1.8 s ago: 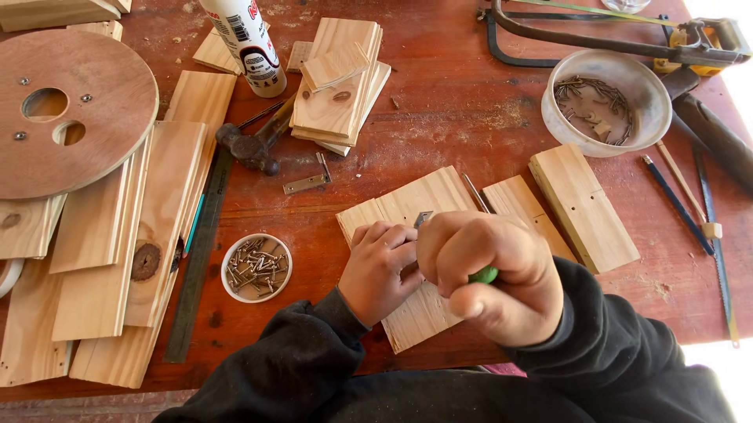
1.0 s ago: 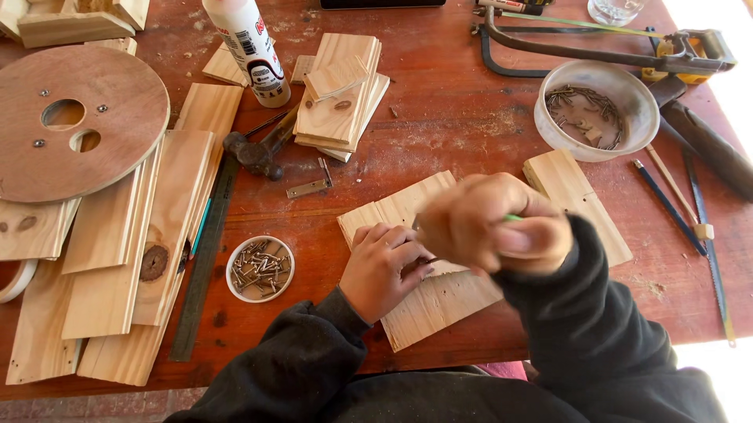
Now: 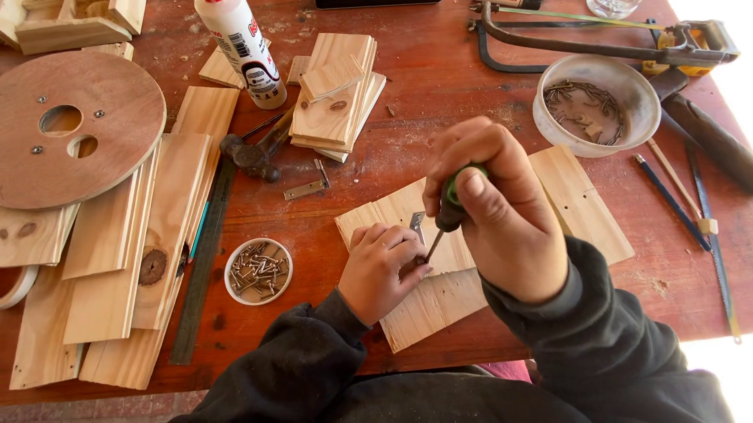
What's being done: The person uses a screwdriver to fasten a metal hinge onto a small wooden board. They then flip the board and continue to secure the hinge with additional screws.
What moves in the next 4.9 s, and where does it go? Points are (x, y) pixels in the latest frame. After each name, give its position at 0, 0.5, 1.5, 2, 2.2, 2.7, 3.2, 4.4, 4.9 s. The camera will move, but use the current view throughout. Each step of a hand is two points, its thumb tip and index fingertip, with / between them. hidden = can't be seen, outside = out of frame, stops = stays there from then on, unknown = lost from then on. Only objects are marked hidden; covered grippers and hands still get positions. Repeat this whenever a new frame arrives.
green and black screwdriver: (451, 211) (510, 262) (455, 190) (446, 207) (458, 192) (451, 195) (475, 203) (480, 193) (445, 207)
right hand: (467, 187)/(443, 187) (541, 324)/(519, 337) (481, 127)/(438, 145) (458, 198)/(420, 195) (474, 143)/(438, 157) (476, 151)/(429, 161) (522, 187)/(464, 180) (505, 137)/(458, 163) (463, 188)/(457, 152)

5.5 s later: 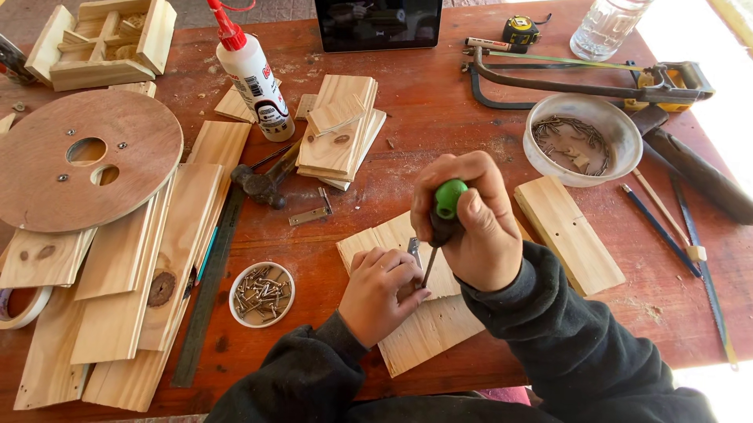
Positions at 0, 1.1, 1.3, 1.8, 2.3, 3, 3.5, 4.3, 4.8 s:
green and black screwdriver: (442, 226) (446, 227) (464, 224) (450, 227) (472, 223) (465, 219) (464, 221) (459, 259) (567, 258)
metal L-shaped bracket: (413, 249) (415, 248) (415, 248) (414, 249) (414, 249) (410, 251) (410, 255) (374, 289) (406, 274)
left hand: (428, 293)/(419, 280) (427, 291)/(418, 280) (428, 292)/(419, 284) (428, 292)/(419, 283) (426, 290)/(419, 278) (428, 290)/(413, 285) (419, 287)/(412, 284) (277, 297)/(272, 282) (414, 258)/(407, 228)
right hand: (467, 201)/(440, 186) (480, 200)/(435, 198) (505, 178)/(449, 177) (482, 185)/(428, 189) (503, 202)/(469, 187) (500, 196)/(472, 183) (498, 199)/(471, 186) (499, 244)/(479, 213) (663, 283)/(594, 215)

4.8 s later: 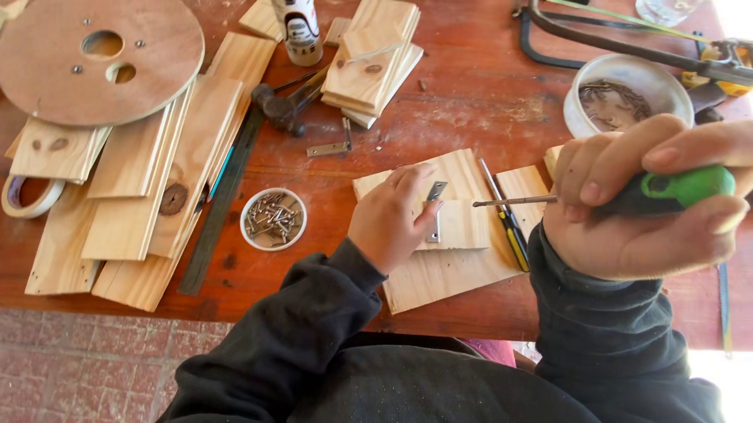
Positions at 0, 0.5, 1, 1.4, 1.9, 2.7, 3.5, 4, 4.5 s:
green and black screwdriver: (624, 196) (717, 203) (706, 207) (600, 197) (567, 172) (582, 170) (613, 177) (626, 210) (592, 237)
metal L-shaped bracket: (434, 204) (465, 212) (436, 220) (332, 158) (336, 135) (342, 138) stops
left hand: (433, 203)/(431, 170) (459, 228)/(466, 210) (445, 227)/(446, 212) (346, 173)/(349, 157) (340, 149)/(340, 138) (336, 152)/(340, 139) (340, 156)/(344, 130) (370, 255)/(373, 247) (405, 243)/(413, 246)
right hand: (742, 221)/(662, 155) outside/(726, 172) outside/(696, 177) (691, 227)/(630, 172) (645, 201)/(599, 163) (619, 205)/(605, 164) (632, 181)/(609, 160) outside/(700, 159) (579, 231)/(586, 220)

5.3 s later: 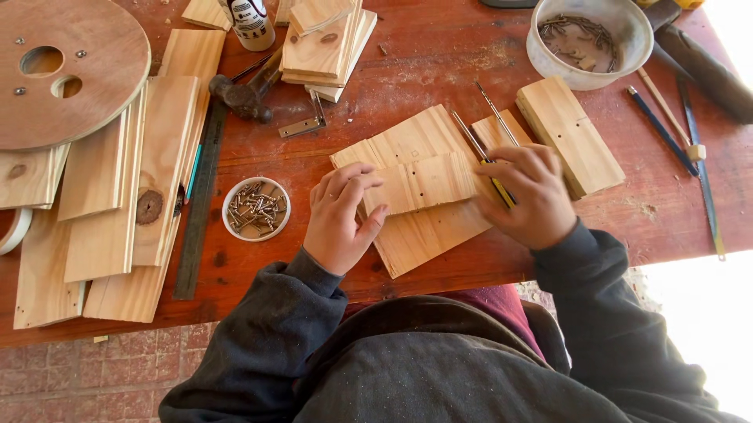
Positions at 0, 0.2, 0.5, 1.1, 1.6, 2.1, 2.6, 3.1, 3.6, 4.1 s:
green and black screwdriver: (504, 127) (504, 127) (504, 127) (513, 183) (494, 206) stops
small drilled wooden board: (418, 184) (414, 188) (421, 196) (436, 133) (472, 128) (517, 178) (525, 165) stops
yellow and black screwdriver: (488, 165) (488, 165) (488, 165) (507, 177) (471, 190) stops
left hand: (383, 205)/(382, 193) (402, 232)/(379, 177) (400, 235)/(386, 178) (406, 180)/(375, 127) (433, 173)/(411, 108) (483, 174)/(515, 141) (490, 162)/(523, 113) (482, 144)/(525, 111) (459, 160)/(481, 133) (392, 303)/(407, 300)
right hand: (480, 184)/(480, 168) (443, 212)/(432, 149) (478, 211)/(482, 155) (513, 200)/(509, 170) (485, 217)/(488, 189) (510, 234)/(527, 184) (527, 232)/(526, 178) (545, 224)/(530, 175) (513, 219)/(529, 176) (462, 318)/(446, 311)

